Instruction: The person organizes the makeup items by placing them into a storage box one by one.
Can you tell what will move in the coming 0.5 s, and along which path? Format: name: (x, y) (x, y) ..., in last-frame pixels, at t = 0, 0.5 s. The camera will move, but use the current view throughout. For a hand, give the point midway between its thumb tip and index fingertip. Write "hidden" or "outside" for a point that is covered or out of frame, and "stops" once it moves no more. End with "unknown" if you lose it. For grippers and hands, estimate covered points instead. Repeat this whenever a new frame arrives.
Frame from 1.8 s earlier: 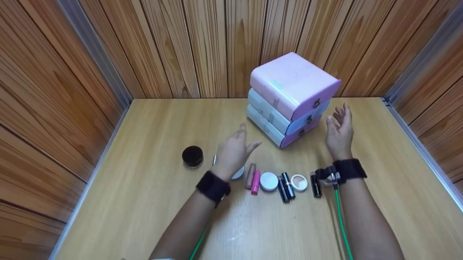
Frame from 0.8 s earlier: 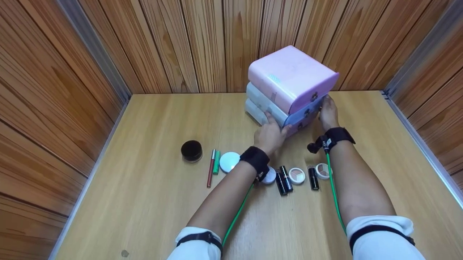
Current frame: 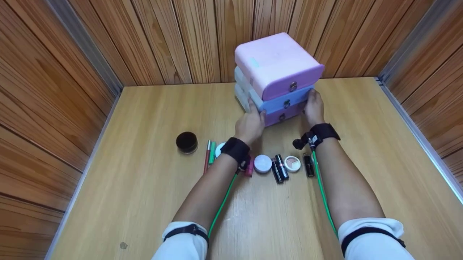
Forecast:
pink and blue storage box: (277, 79) (264, 79)
purple drawer with ring pull: (293, 85) (270, 87)
left hand: (259, 104) (240, 102)
right hand: (317, 89) (299, 92)

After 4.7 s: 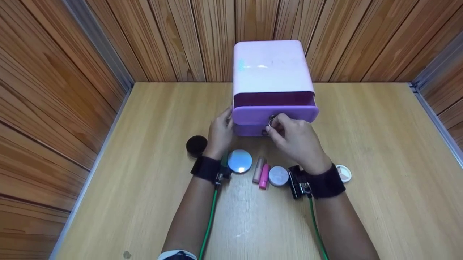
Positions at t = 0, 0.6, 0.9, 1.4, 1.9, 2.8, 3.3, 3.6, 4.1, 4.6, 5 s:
small white concealer pot: (343, 173) (343, 173) (343, 173) (343, 173) (343, 173) (343, 173) (343, 173) (342, 173) (342, 173) (343, 172) (350, 166)
right hand: (274, 130) (274, 141) (275, 144) (278, 145) (313, 142) (341, 162) (347, 168) (343, 170) (340, 173) (343, 174) (349, 167)

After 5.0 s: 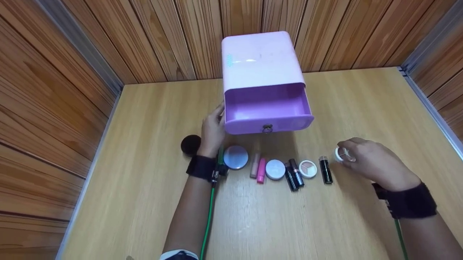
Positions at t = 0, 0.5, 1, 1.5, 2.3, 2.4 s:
small white concealer pot: (344, 155) (346, 140) (343, 126) (323, 111) (270, 101) (262, 101)
right hand: (343, 156) (344, 141) (341, 128) (322, 113) (268, 104) (262, 105)

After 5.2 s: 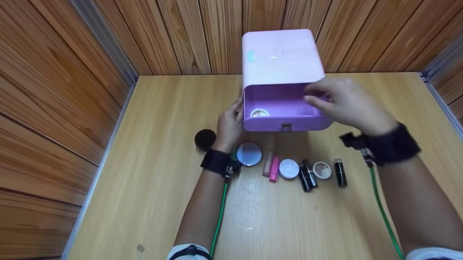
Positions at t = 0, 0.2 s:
right hand: (306, 98) (334, 103)

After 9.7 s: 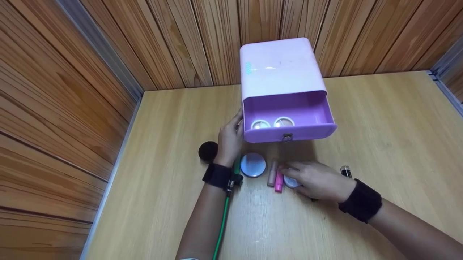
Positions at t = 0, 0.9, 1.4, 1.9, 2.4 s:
round white powder jar: (292, 179) (296, 187) (300, 182) (306, 166) (316, 136)
right hand: (289, 179) (295, 191) (298, 186) (303, 169) (317, 139)

